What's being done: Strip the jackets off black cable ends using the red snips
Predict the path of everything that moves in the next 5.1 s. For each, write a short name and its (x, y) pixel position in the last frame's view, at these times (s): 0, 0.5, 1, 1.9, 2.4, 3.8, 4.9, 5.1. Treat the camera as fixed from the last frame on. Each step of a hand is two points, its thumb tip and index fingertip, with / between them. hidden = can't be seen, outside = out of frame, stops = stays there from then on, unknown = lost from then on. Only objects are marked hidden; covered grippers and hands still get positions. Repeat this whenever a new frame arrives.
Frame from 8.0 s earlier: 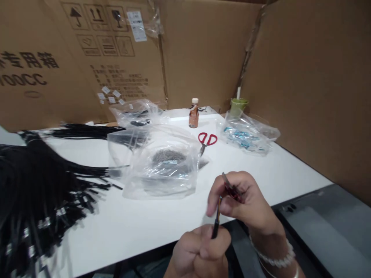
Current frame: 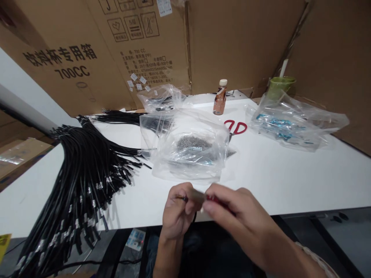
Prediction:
red thread snips: (209, 199) (219, 231) (202, 203) (195, 135) (199, 131) (207, 137) (194, 199) (193, 198)
black cable with exposed colored wires: (184, 198) (169, 194) (169, 191) (182, 133) (183, 133) (172, 173) (168, 203) (168, 202)
left hand: (183, 192)/(184, 216) (165, 197)/(173, 195) (167, 196)/(172, 193) (187, 134)/(180, 137) (191, 132)/(189, 135) (174, 181)/(175, 189) (168, 206)/(163, 202) (165, 205)/(163, 201)
right hand: (201, 202)/(212, 219) (206, 242)/(214, 226) (190, 209)/(198, 206) (187, 136)/(194, 140) (189, 129)/(195, 139) (195, 146)/(202, 157) (182, 209)/(199, 199) (182, 206)/(199, 197)

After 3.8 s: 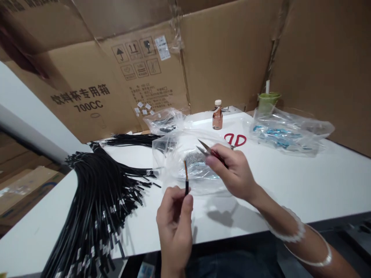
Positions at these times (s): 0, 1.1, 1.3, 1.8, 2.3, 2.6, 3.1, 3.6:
red thread snips: (213, 154) (209, 208) (208, 208) (207, 199) (200, 153) (202, 151) (208, 152) (210, 154)
black cable with exposed colored wires: (187, 188) (187, 215) (186, 214) (185, 205) (184, 156) (189, 150) (195, 173) (199, 175)
left hand: (189, 195)/(191, 202) (187, 218)/(182, 214) (184, 217)/(182, 214) (184, 211)/(185, 209) (185, 156)/(186, 161) (192, 150)/(188, 151) (195, 176)/(199, 176) (199, 180)/(201, 181)
right hand: (204, 162)/(211, 171) (202, 216)/(213, 209) (201, 214)/(213, 208) (201, 203)/(217, 203) (193, 156)/(201, 160) (198, 152)/(203, 153) (195, 156)/(196, 159) (199, 162)/(201, 166)

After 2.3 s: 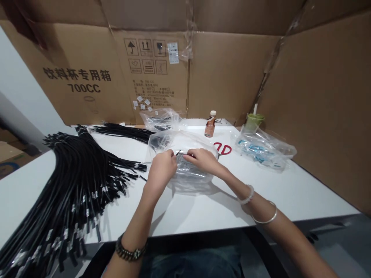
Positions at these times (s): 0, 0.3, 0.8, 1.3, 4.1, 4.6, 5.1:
red thread snips: (190, 155) (192, 153) (198, 154) (200, 155) (194, 192) (191, 180) (192, 151)
black cable with exposed colored wires: (176, 155) (180, 151) (183, 170) (187, 172) hidden (174, 186) (181, 148)
left hand: (177, 155)/(176, 160) (184, 151)/(179, 151) (183, 173)/(186, 174) (186, 177)/(187, 178) unknown
right hand: (183, 156)/(190, 162) (188, 153)/(192, 156) (186, 155)/(186, 159) (190, 159)/(190, 165) (187, 193)/(200, 188) (185, 181)/(199, 183) (186, 151)/(192, 156)

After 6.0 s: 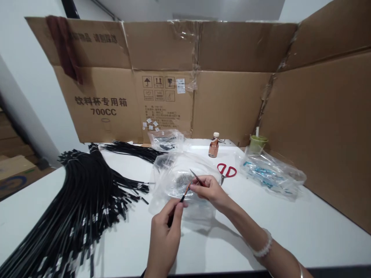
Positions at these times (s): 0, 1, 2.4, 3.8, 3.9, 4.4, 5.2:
black cable with exposed colored wires: (182, 199) (187, 209) (184, 204) stops
left hand: (182, 203)/(186, 208) (184, 210)/(183, 238) (185, 206)/(186, 228) stops
right hand: (188, 186)/(188, 190) (191, 193)/(189, 193) (189, 183)/(191, 190) (190, 185)/(194, 187) (190, 186)/(194, 187) (192, 185)/(194, 188) (192, 184)/(196, 185)

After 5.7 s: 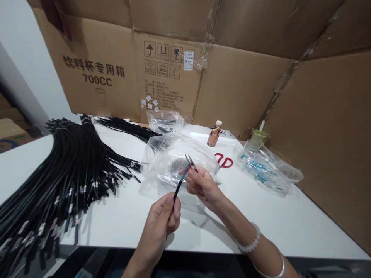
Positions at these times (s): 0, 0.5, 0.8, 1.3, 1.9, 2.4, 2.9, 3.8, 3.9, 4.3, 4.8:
red thread snips: (194, 167) (193, 169) (187, 177) (199, 173) (202, 168) (204, 168) (207, 164) (210, 174) (208, 177) (204, 199) (182, 222)
black cable with exposed colored wires: (177, 191) (179, 192) (181, 194) (178, 191) (180, 191) (180, 192) (182, 193) (169, 196) (169, 199) (172, 204) (157, 203)
left hand: (173, 194)/(176, 217) (176, 195)/(177, 218) (176, 199)/(177, 224) (174, 194)/(175, 219) (176, 196)/(178, 219) (175, 195)/(181, 216) (177, 196)/(181, 219) (165, 202)/(171, 207) (166, 207)/(171, 209) (165, 216)/(170, 210) (148, 205)/(153, 224)
right hand: (185, 171)/(182, 178) (184, 172)/(191, 183) (180, 177)/(181, 187) (182, 175)/(182, 181) (184, 173)/(189, 179) (191, 170)/(187, 178) (195, 167)/(190, 171) (191, 173)/(190, 166) (186, 182)/(187, 170) (206, 187)/(193, 195) (188, 203)/(183, 208)

